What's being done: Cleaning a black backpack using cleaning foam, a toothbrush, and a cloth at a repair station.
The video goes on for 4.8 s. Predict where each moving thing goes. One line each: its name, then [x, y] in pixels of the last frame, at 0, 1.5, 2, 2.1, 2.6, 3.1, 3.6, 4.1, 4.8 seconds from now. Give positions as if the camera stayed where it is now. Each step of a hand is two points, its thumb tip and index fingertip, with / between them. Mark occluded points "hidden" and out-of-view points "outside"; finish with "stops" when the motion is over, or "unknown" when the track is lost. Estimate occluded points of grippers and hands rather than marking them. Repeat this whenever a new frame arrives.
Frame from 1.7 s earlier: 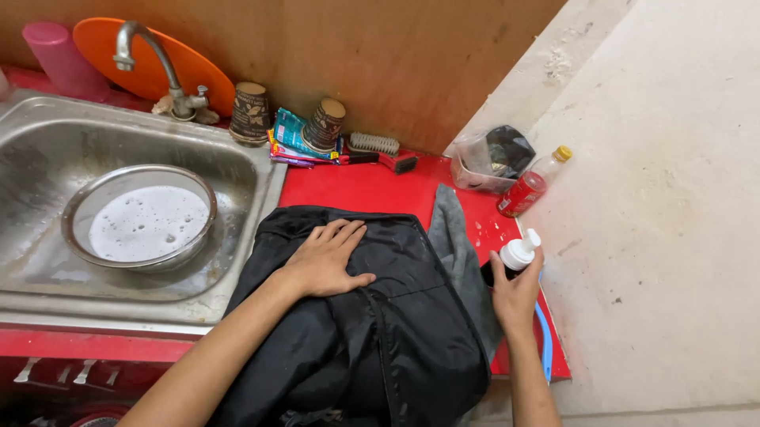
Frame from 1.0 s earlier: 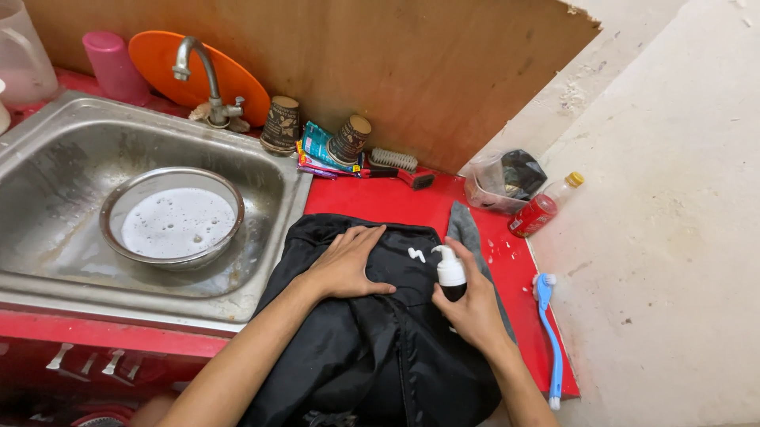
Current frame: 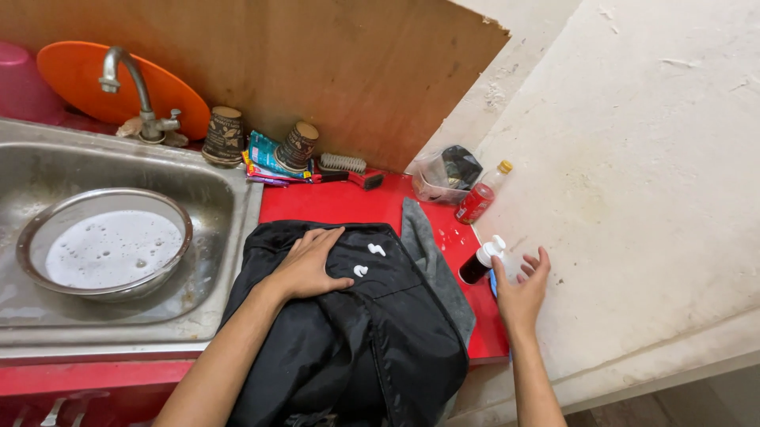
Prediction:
blue long-handled brush: [493, 282] [131, 230] [281, 182] [343, 206] [383, 258] [395, 248] [403, 250] [411, 263] [427, 279]
right hand: [494, 260]/[542, 250] [170, 231]/[164, 227] [321, 197]/[311, 185] [389, 227]/[379, 212] [401, 262]/[397, 262] [413, 256]/[408, 257] [417, 261]/[413, 255] [423, 274]/[417, 267] [447, 298]/[434, 292]

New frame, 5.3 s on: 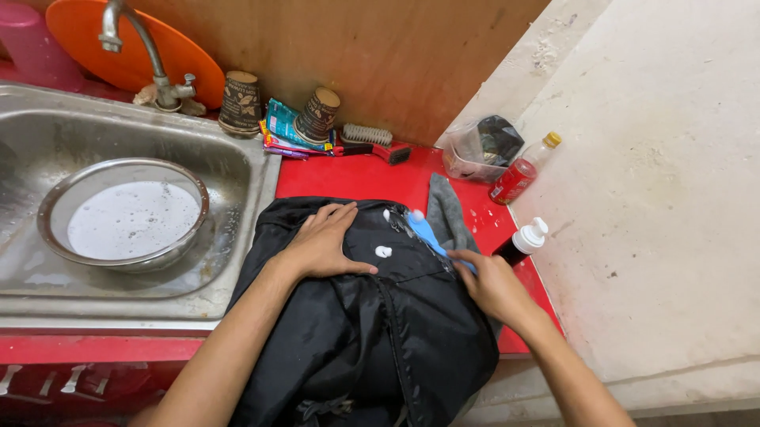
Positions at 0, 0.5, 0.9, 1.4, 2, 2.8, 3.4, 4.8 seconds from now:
blue long-handled brush: [442, 251] [431, 240] [428, 240] [431, 256] [435, 246] [436, 248] [436, 245] [426, 267]
right hand: [457, 267]/[448, 257] [445, 253]/[435, 244] [442, 252]/[432, 244] [446, 266]/[437, 262] [450, 259]/[441, 250] [447, 264]/[442, 251] [451, 261]/[439, 252] [444, 278]/[434, 270]

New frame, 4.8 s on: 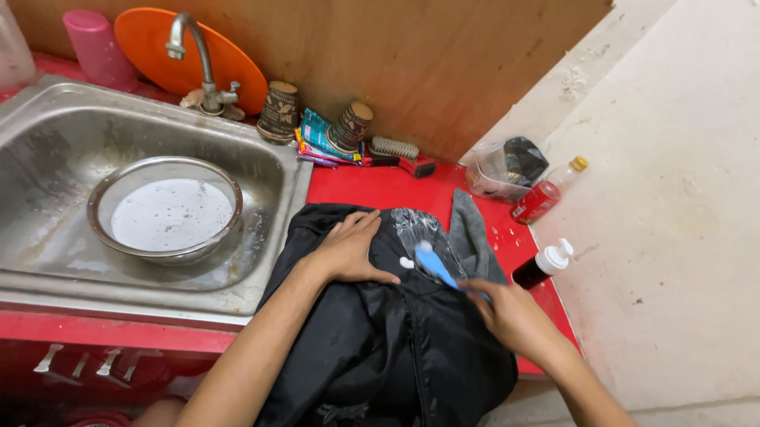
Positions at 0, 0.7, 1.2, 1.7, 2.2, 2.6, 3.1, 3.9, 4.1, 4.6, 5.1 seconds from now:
blue long-handled brush: [451, 281] [427, 256] [428, 279] [439, 283] [445, 292] [441, 291] [412, 259] [448, 307] [403, 248] [413, 262] [430, 289]
right hand: [469, 294]/[458, 285] [440, 270]/[431, 259] [442, 292]/[429, 281] [456, 296]/[446, 286] [463, 311]/[452, 298] [459, 309]/[447, 297] [429, 273]/[419, 263] [469, 323]/[453, 312] [419, 259]/[407, 250] [429, 276]/[419, 265] [446, 303]/[434, 291]

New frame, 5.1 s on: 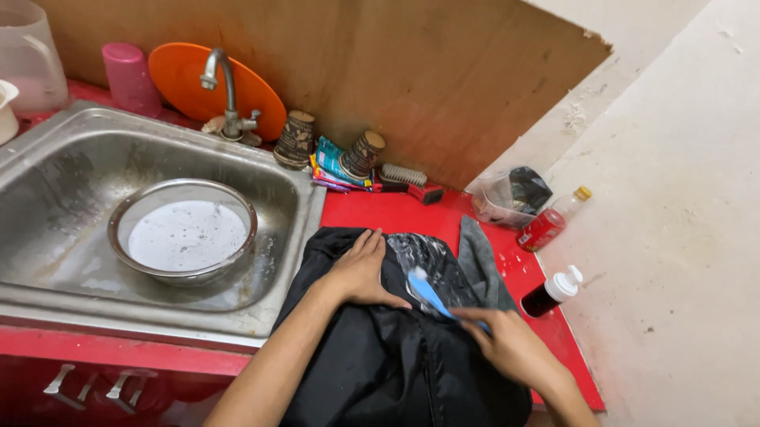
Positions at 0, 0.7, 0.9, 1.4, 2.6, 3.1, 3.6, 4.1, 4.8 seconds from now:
blue long-handled brush: [444, 311] [420, 276] [444, 305] [406, 254] [451, 262] [459, 262] [476, 288] [480, 294] [449, 270]
right hand: [461, 325]/[448, 313] [438, 289]/[426, 281] [465, 320]/[448, 312] [423, 267]/[411, 259] [468, 278]/[456, 270] [476, 276]/[465, 267] [496, 305]/[476, 294] [498, 313]/[485, 299] [468, 288]/[455, 278]

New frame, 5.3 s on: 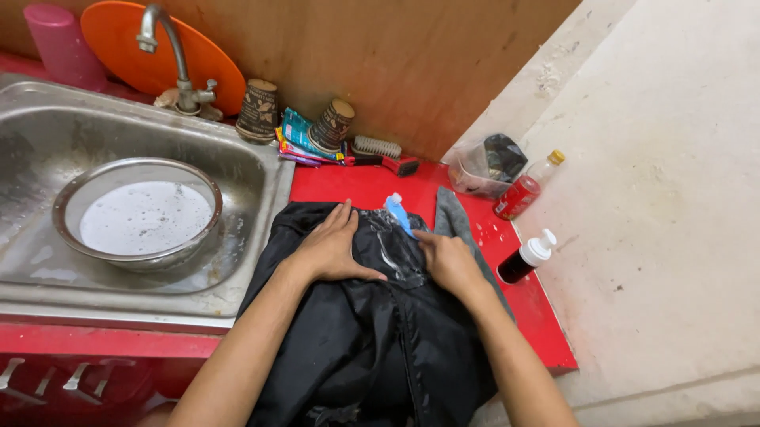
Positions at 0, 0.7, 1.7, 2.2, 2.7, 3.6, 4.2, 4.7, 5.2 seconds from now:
blue long-handled brush: [407, 228] [424, 246] [382, 229] [389, 253] [426, 283] [464, 224] [444, 196] stops
gray cloth: [456, 224] [456, 224] [456, 224] [456, 224] [456, 224] [456, 224] [469, 234] [391, 217] [405, 236]
right hand: [423, 243]/[412, 233] [451, 268]/[439, 256] [405, 243]/[393, 236] [432, 270]/[417, 257] [459, 306]/[441, 288] [442, 242]/[432, 230] [479, 232]/[483, 233] [363, 249]/[364, 228] [392, 274]/[386, 251]

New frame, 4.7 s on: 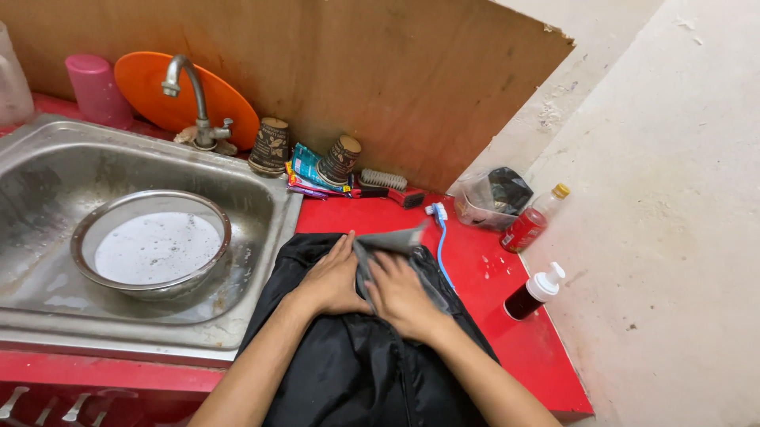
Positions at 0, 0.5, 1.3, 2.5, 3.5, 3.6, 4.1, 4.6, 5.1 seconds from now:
gray cloth: [392, 253] [407, 271] [409, 252] [409, 255] [428, 287] [440, 291] [418, 272] [401, 259] [435, 290]
right hand: [366, 282]/[368, 261] [395, 309]/[390, 285] [395, 222]/[406, 228] [386, 248]/[397, 244] [405, 316]/[403, 290] [423, 317]/[426, 290] [394, 296]/[391, 276] [377, 276]/[373, 257] [432, 302]/[424, 281]

